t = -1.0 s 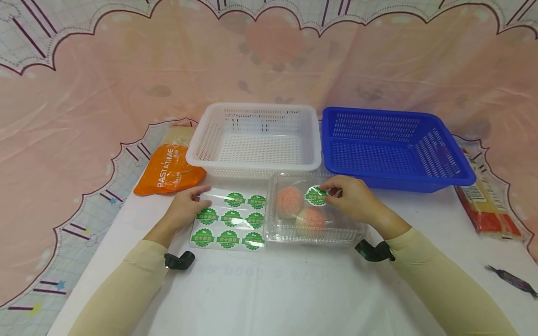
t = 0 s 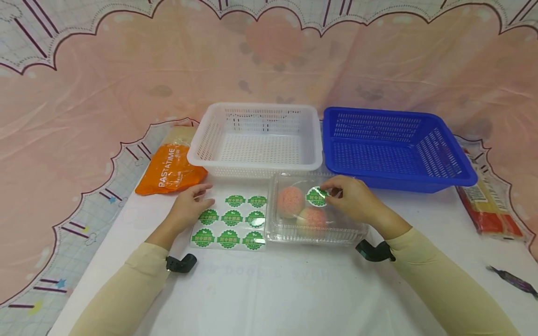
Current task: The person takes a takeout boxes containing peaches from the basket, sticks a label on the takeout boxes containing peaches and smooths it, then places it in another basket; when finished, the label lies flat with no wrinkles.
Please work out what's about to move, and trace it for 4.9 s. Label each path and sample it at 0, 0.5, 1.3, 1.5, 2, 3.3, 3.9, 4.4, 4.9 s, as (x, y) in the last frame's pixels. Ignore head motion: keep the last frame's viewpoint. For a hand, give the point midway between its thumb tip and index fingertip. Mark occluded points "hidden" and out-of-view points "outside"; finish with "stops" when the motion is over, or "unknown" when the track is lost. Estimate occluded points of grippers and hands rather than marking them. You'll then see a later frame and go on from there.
left hand: (208, 193) (224, 195) (251, 201) (256, 201) (266, 202) (270, 202) unknown
right hand: (318, 194) (318, 193) (308, 199) (306, 199) (305, 203) (342, 202) (347, 203) stops

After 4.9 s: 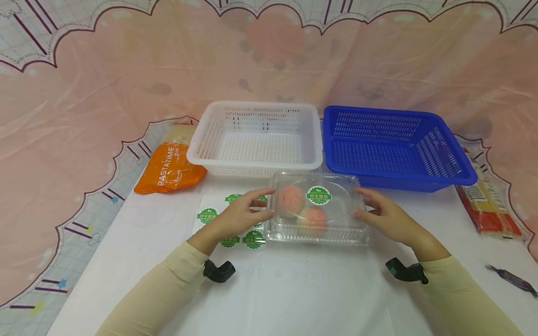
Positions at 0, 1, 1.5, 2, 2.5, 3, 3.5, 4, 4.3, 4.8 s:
clear plastic takeout box with peaches: (319, 209) (319, 209) (319, 210) (323, 214) (332, 218) (344, 212) (361, 202) (378, 189) (388, 181) (401, 167)
round green label sticker: (319, 196) (319, 197) (319, 198) (323, 201) (333, 204) (344, 197) (361, 186) (378, 173) (388, 166) (402, 153)
right hand: (349, 200) (343, 204) (347, 207) (354, 211) (366, 213) (384, 205) (404, 192) (424, 184) (434, 176) (446, 164)

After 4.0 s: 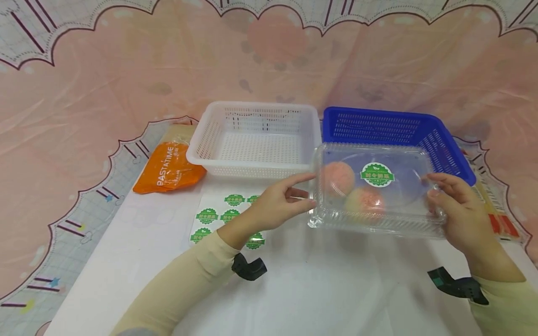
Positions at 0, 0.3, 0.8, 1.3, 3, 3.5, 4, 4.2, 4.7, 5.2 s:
clear plastic takeout box with peaches: (377, 190) (388, 182) (401, 168) (411, 159) (422, 134) (419, 135) (414, 138) (411, 140) (409, 138) (400, 147)
round green label sticker: (377, 175) (388, 167) (402, 155) (414, 145) (431, 119) (427, 120) (421, 125) (418, 126) (416, 124) (402, 134)
left hand: (311, 189) (321, 182) (335, 171) (330, 167) (333, 169) stops
right hand: (423, 185) (433, 177) (445, 166) (459, 158) (468, 131) (464, 133) (455, 136) (451, 136) (448, 136) (438, 136)

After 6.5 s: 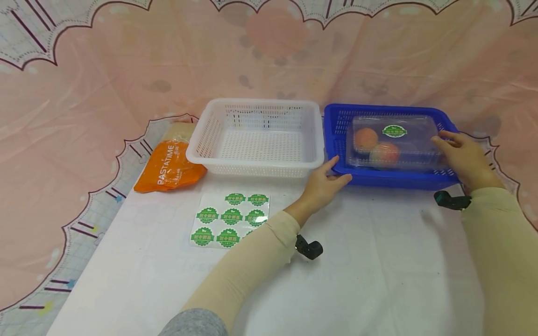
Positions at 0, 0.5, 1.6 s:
right hand: (431, 134) (420, 139) unknown

